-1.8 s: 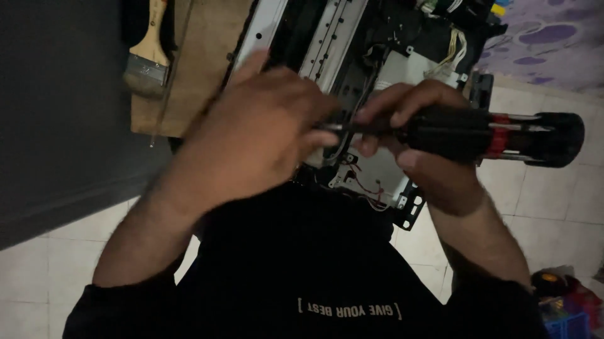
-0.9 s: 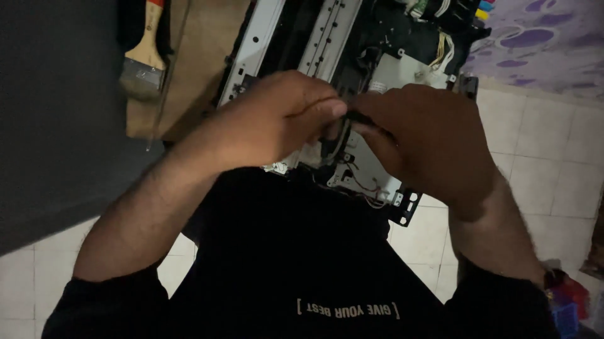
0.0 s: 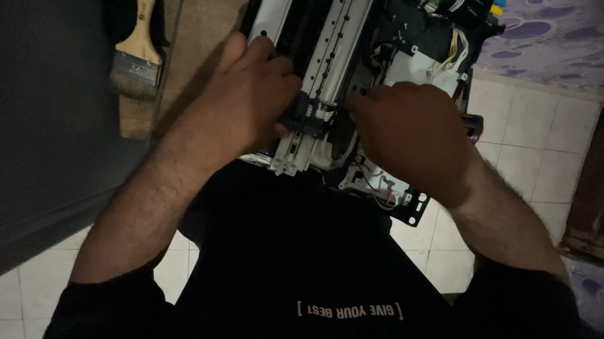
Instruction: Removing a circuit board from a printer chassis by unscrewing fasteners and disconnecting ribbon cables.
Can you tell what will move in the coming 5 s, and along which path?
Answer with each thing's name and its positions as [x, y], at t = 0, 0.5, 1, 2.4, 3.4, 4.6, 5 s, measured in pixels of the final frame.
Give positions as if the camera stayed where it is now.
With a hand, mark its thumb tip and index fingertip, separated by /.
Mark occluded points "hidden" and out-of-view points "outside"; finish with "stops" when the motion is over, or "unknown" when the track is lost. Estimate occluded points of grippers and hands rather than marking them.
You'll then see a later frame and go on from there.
black and red multi-bit screwdriver: [472, 126] [477, 113] [475, 112] [360, 111] [382, 121] [497, 167] [542, 195]
black plastic carriage cover: [297, 111] [299, 110] [298, 110] [299, 110] [300, 110] [351, 128] [422, 143]
left hand: [278, 131]/[281, 99] [278, 131]/[283, 103] [286, 135]/[282, 104] [286, 133]/[288, 99] [286, 138]/[308, 89] [360, 159]/[390, 94] [398, 132]/[422, 133]
right hand: [365, 113]/[369, 120] [359, 109]/[364, 115] [361, 110]/[361, 108] [370, 107]/[324, 93] [389, 133]/[359, 93] [550, 130]/[572, 68] [600, 166]/outside

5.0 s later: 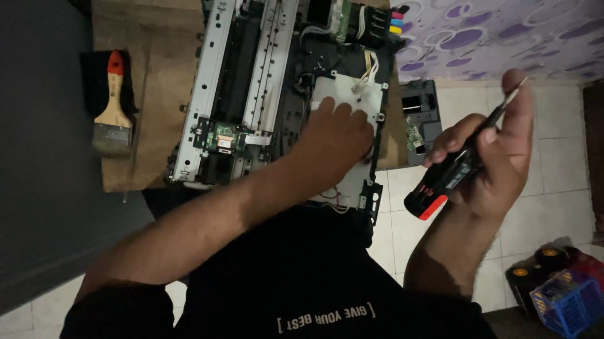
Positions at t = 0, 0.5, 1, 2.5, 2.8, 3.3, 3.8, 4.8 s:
black and red multi-bit screwdriver: [455, 169] [411, 165] [367, 154] [378, 157] [361, 162] [351, 168] [346, 172] [334, 163]
black plastic carriage cover: [363, 151] [350, 142] [350, 124] [352, 107] [376, 67] [360, 64] stops
left hand: [335, 145]/[353, 141] [311, 157]/[369, 123] [192, 150]/[198, 99] [338, 147]/[364, 66] [355, 115]/[372, 42] [329, 83]/outside [198, 149]/[197, 102] [223, 164]/[227, 117]
right hand: [483, 132]/[515, 73] [427, 123]/[440, 75] [381, 113]/[392, 84] [396, 124]/[412, 95] [367, 126]/[378, 98] [344, 126]/[351, 95] [343, 131]/[337, 90] [317, 138]/[318, 84]

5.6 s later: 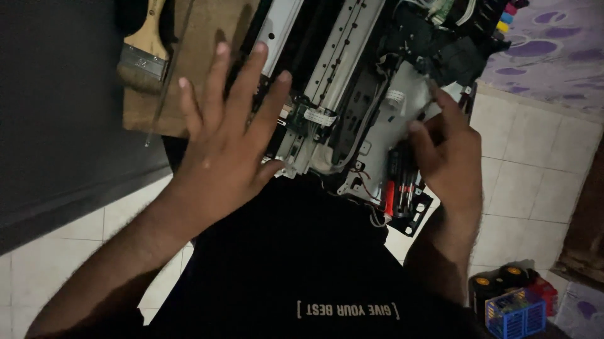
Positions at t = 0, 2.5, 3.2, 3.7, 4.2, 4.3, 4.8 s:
left hand: [281, 168]/[289, 77] [296, 164]/[289, 56] [287, 168]/[292, 62] [292, 173]/[292, 64] [292, 175]/[293, 68] [292, 171]/[293, 68] [267, 136]/[287, 111]

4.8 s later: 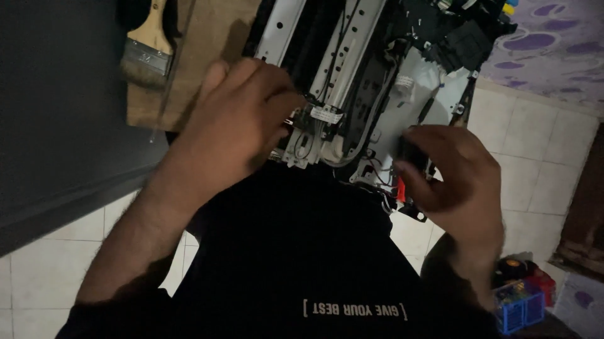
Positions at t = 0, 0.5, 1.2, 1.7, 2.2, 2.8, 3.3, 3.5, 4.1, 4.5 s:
black and red multi-bit screwdriver: [412, 156] [412, 156] [479, 196] [533, 115] [539, 193] [534, 166] [517, 86] [462, 58] [425, 58] [387, 57]
left hand: [280, 131]/[300, 104] [327, 144]/[332, 102] [347, 135]/[382, 100] [415, 122]/[422, 119] [479, 116]/[502, 116] [393, 158]/[405, 122] [340, 151]/[314, 148] [338, 147]/[314, 145] [330, 145]/[322, 157] [321, 149]/[316, 145]
right hand: [398, 157]/[410, 134] [401, 144]/[442, 113] [452, 208]/[467, 155] [464, 141]/[498, 119] [306, 75]/[355, 33] [418, 157]/[419, 122] [413, 97]/[416, 92] [381, 90]/[382, 85] [360, 94]/[357, 95] [347, 91]/[357, 103]

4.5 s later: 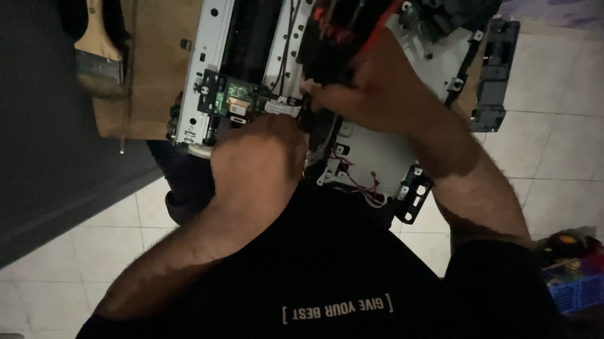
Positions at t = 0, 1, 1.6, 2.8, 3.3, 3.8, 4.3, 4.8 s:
black and red multi-bit screwdriver: [342, 36] [364, 47] [350, 46] [387, 82] [497, 63] [456, 73] [407, 93] [402, 63]
left hand: [291, 146]/[284, 142] [302, 132]/[285, 137] [297, 135]/[288, 140] [305, 129]/[295, 121] [298, 130]/[291, 133] [299, 131]/[290, 131] [298, 126]/[291, 137] [304, 128]/[290, 130]
right hand: [298, 84]/[314, 95] [307, 98]/[312, 92] [305, 96]/[309, 81] [318, 117]/[323, 111] [388, 130]/[389, 128] [442, 141]/[435, 160] [401, 135]/[406, 154] [394, 139]/[413, 151]

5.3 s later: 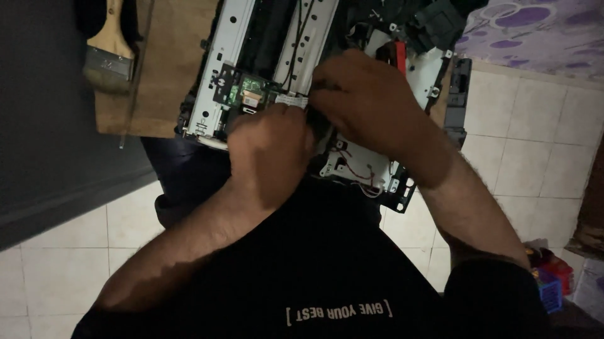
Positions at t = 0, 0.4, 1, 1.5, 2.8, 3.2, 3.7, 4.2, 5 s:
left hand: [301, 129]/[293, 135] [289, 127]/[293, 136] [301, 122]/[295, 134] [304, 121]/[293, 132] [290, 125]/[290, 109] [293, 116]/[289, 115] [285, 118]/[290, 115] [286, 122]/[292, 113] [286, 110]/[288, 115]
right hand: [319, 98]/[317, 100] [316, 96]/[320, 101] [323, 98]/[319, 95] [327, 92]/[324, 84] [321, 109]/[317, 104] [303, 141]/[311, 126] [311, 130]/[314, 125] [321, 100]/[319, 86] [322, 84]/[326, 96]

